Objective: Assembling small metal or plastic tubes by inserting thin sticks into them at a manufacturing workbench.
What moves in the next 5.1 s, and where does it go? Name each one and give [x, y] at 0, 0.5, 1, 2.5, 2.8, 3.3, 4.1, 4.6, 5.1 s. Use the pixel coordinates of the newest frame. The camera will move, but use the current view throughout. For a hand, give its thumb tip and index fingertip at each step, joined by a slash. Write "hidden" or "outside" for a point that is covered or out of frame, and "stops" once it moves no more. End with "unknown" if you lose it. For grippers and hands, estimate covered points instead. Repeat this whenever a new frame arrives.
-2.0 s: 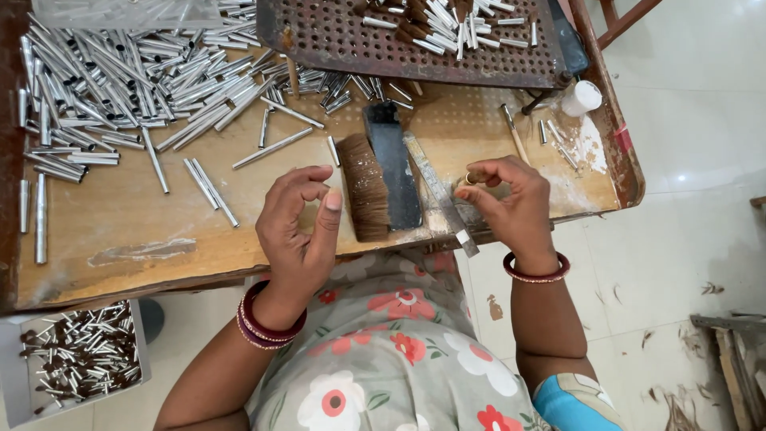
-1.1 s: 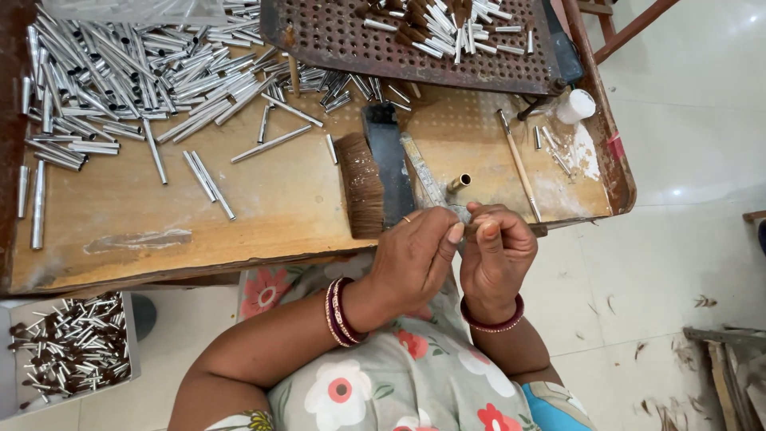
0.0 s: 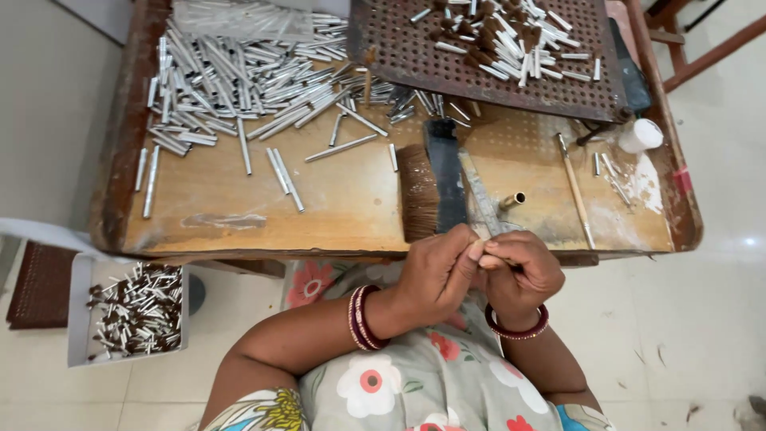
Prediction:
wooden stick tool with metal tip: [576, 190] [576, 190] [576, 190] [576, 190] [576, 190] [576, 190] [576, 190] [507, 243] [494, 242]
short silver ferrule tube: hidden hidden [475, 218] [487, 253] [486, 255] [490, 262] [471, 218] [423, 195] [432, 203]
small tuft of brown bristles: [486, 250] [510, 246] [515, 253] [517, 256] [513, 256] [512, 264] hidden hidden [415, 193]
left hand: [480, 247]/[475, 256] [328, 122]/[332, 115] [437, 220]/[472, 195] [470, 254]/[478, 242] [482, 261]/[482, 247] [482, 268]/[485, 256] [470, 229]/[471, 220] [420, 201]/[423, 196] [433, 210]/[431, 210]
right hand: [480, 252]/[493, 246] [524, 251]/[527, 243] [535, 257]/[534, 247] [515, 291]/[536, 233] [526, 322]/[551, 236] [518, 306]/[523, 240] [514, 209]/[533, 192] [512, 248]/[524, 242] [500, 250]/[510, 244]

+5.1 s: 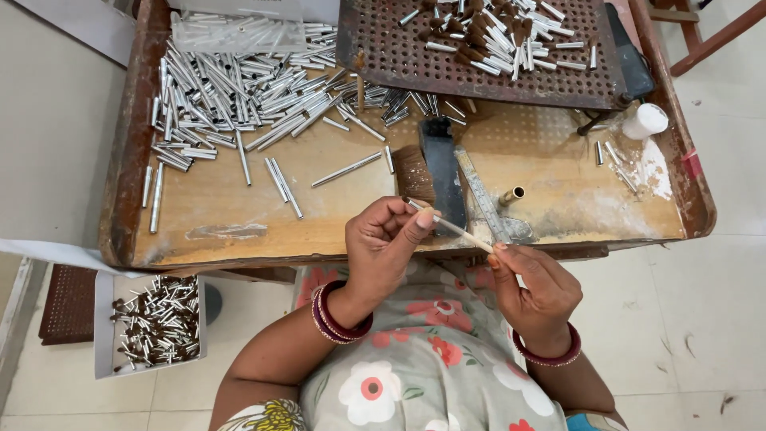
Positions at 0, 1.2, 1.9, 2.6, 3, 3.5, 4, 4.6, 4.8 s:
wooden stick tool with metal tip: [485, 245] [572, 174] stops
short silver ferrule tube: [423, 210] [473, 269] [481, 255] [519, 286] [520, 289] [544, 105] hidden hidden hidden
small tuft of brown bristles: [406, 200] hidden [480, 243] [512, 273] [514, 276] hidden hidden hidden hidden
left hand: [424, 216]/[422, 216] [459, 243]/[458, 252] [475, 259]/[475, 255] [480, 318]/[475, 296] [467, 317]/[468, 294] [425, 262]/[421, 255] [370, 240]/[382, 181] [414, 248]/[413, 230] [419, 244]/[417, 231]
right hand: [494, 253]/[503, 247] [474, 278]/[480, 269] [478, 273]/[486, 263] [529, 292]/[529, 285] [532, 300]/[528, 288] [555, 149]/[559, 126] [443, 245]/[449, 232] [430, 234]/[435, 232] [433, 230]/[440, 228]

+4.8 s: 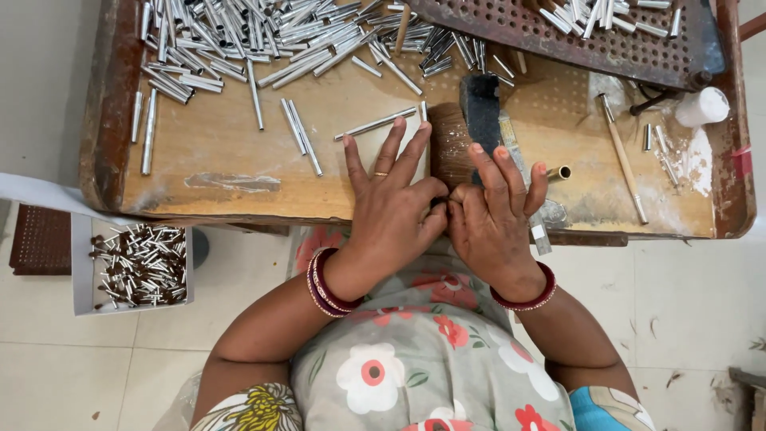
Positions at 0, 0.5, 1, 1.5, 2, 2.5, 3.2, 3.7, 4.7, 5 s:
small tuft of brown bristles: [440, 204] [500, 230] [546, 217] [552, 198] [559, 179] [562, 181] [564, 177] [562, 171] [566, 232] [548, 227]
left hand: [439, 212]/[439, 197] [494, 225]/[478, 227] [486, 201]/[481, 206] [532, 187]/[572, 123] [531, 209]/[572, 123] [440, 148]/[426, 153] [433, 148]/[424, 145] [433, 148]/[423, 144] [549, 218]/[535, 226] [546, 220]/[531, 232]
right hand: [455, 198]/[463, 196] [507, 234]/[514, 230] [568, 224]/[567, 215] [564, 172]/[559, 175] [523, 225]/[572, 160] [536, 184]/[557, 174] [536, 182]/[557, 177] [560, 166]/[567, 163] [552, 246]/[558, 211] [538, 222]/[552, 224]

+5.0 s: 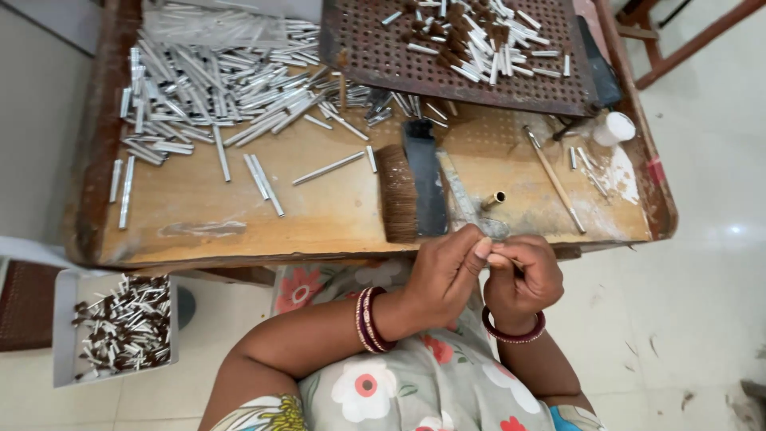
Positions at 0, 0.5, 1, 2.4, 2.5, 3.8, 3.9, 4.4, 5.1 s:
wooden stick tool with metal tip: [555, 180] [555, 180] [555, 180] [555, 180] [555, 180] [555, 180] [555, 180] [505, 230] [502, 228]
short silver ferrule tube: [371, 159] [371, 159] hidden [467, 258] [466, 259] [459, 259] [454, 252] [406, 210] [412, 216]
small tuft of brown bristles: [493, 249] [515, 235] [523, 237] [483, 258] [482, 259] hidden hidden hidden [395, 208]
left hand: [487, 243]/[479, 255] [351, 153]/[360, 149] [322, 140]/[323, 126] [445, 259]/[460, 244] [447, 259]/[459, 244] [461, 269]/[458, 252] [458, 262]/[458, 253] [406, 217]/[410, 209] [418, 223]/[416, 220]
right hand: [488, 245]/[502, 245] [530, 237]/[533, 230] [528, 240]/[532, 237] [493, 257]/[485, 251] [488, 260]/[486, 254] [479, 279]/[482, 255] [477, 275]/[477, 256] [513, 238]/[525, 235] [510, 235]/[520, 228]

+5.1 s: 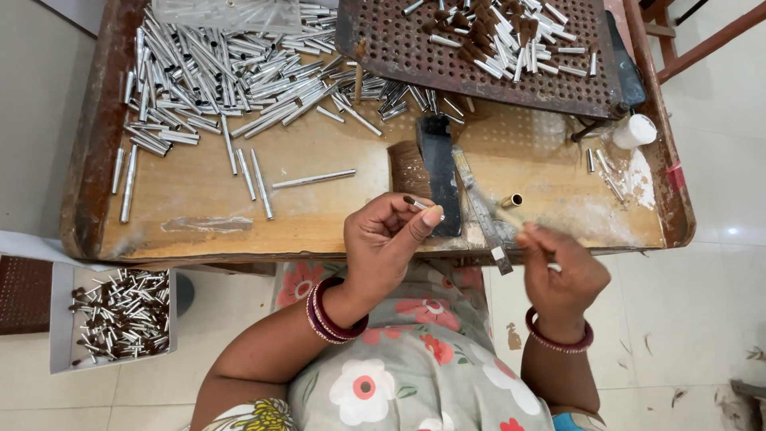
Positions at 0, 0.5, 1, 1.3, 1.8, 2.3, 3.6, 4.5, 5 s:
wooden stick tool with metal tip: [515, 224] [577, 171] stops
short silver ferrule tube: [424, 208] [483, 267] [478, 274] [482, 266] [507, 277] [507, 286] hidden hidden hidden
small tuft of brown bristles: [408, 199] [434, 218] [462, 239] [479, 251] [502, 265] [501, 272] hidden hidden hidden
small tuft of brown bristles: hidden hidden hidden hidden hidden hidden hidden [446, 214] [458, 233]
left hand: [431, 216]/[429, 212] [470, 263]/[473, 248] [461, 250]/[469, 255] [481, 275]/[473, 267] [483, 297]/[479, 273] [463, 317]/[462, 289] [395, 217]/[360, 164] [403, 237]/[401, 221] [455, 241]/[446, 245]
right hand: [522, 232]/[533, 225] [486, 279]/[490, 263] [480, 289]/[485, 275] [474, 276]/[480, 272] [508, 282]/[520, 274] [521, 299]/[517, 287] [428, 241]/[431, 231] [449, 218]/[455, 213] [458, 248]/[470, 240]

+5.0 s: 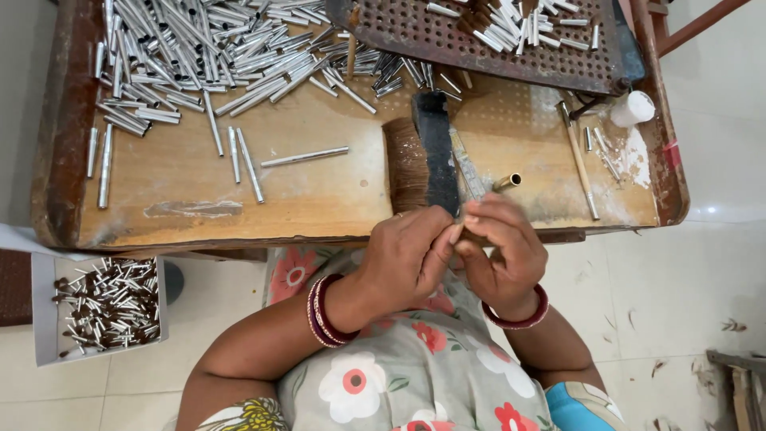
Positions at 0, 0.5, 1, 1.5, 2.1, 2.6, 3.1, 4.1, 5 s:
small tuft of brown bristles: [460, 223] [520, 182] [515, 194] [512, 186] [513, 181] [514, 182] [517, 179] [498, 232] [518, 226]
left hand: [457, 231]/[447, 234] [504, 204]/[501, 141] [488, 238]/[524, 151] [447, 175]/[436, 135] [388, 170]/[380, 173] [391, 175]/[382, 174] [405, 181]/[397, 175] [495, 225]/[490, 240] [373, 130]/[399, 94]
right hand: [459, 238]/[471, 229] [535, 179]/[531, 180] [517, 193]/[516, 185] [504, 197]/[531, 165] [493, 191]/[513, 186] [492, 190]/[512, 184] [522, 171]/[525, 176] [491, 232]/[502, 226] [536, 227]/[536, 220]

